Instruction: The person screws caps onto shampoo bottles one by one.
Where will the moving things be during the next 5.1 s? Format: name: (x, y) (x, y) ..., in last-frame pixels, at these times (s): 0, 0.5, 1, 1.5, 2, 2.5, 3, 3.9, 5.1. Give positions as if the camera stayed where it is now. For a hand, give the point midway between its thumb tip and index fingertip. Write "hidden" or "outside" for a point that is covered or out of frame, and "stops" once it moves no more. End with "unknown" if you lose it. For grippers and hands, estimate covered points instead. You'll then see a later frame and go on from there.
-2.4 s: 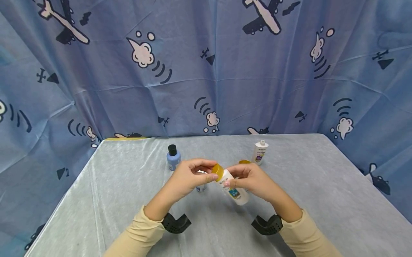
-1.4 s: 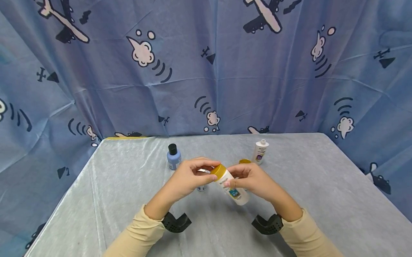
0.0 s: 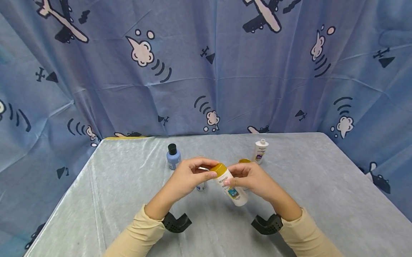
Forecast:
white shampoo bottle with teal label: (232, 188) (232, 189) (231, 190) (231, 191) (230, 194) (230, 198) (232, 189) (227, 184) (228, 187)

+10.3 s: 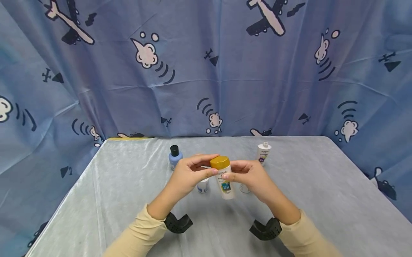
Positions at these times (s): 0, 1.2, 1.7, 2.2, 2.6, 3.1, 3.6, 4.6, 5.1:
white shampoo bottle with teal label: (225, 182) (215, 138) (213, 145) (211, 150) (210, 152) stops
gold bottle cap: (220, 162) (216, 121) (214, 130) (212, 135) (210, 137) (210, 139) stops
left hand: (225, 164) (221, 122) (219, 130) (217, 136) (216, 138) (216, 140) (215, 139) (221, 136) (236, 139)
right hand: (228, 171) (222, 128) (221, 135) (218, 140) (218, 142) (217, 144) (218, 142) (238, 133) (262, 129)

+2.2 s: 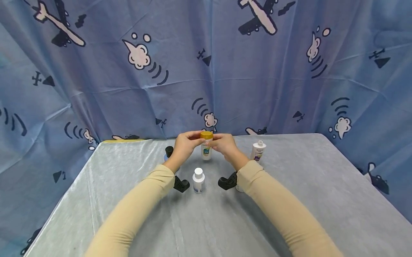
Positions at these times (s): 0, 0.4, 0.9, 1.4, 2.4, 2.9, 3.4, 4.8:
left hand: (211, 135) (211, 138) (211, 140) (210, 139) (215, 136) (231, 138) (242, 144) (248, 160)
right hand: (213, 140) (213, 142) (212, 144) (212, 142) (232, 133) (256, 128) (271, 133) (267, 148)

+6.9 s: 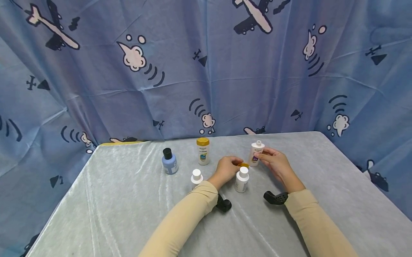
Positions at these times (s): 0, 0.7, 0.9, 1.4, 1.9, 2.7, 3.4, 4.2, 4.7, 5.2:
white shampoo bottle with purple label: (256, 153) (258, 151) (255, 150) (252, 148) (246, 147) (237, 155) (234, 168) (230, 175) (231, 178) (230, 180)
gold bottle cap: (243, 165) (243, 159) (242, 155) (237, 148) (230, 144) (215, 147) (211, 156) (209, 159) (212, 163) (214, 167)
left hand: (249, 165) (250, 158) (251, 154) (245, 146) (237, 142) (222, 143) (216, 152) (216, 156) (219, 160) (222, 163)
right hand: (261, 150) (264, 146) (262, 145) (259, 142) (252, 142) (242, 150) (237, 165) (233, 170) (231, 173) (229, 175)

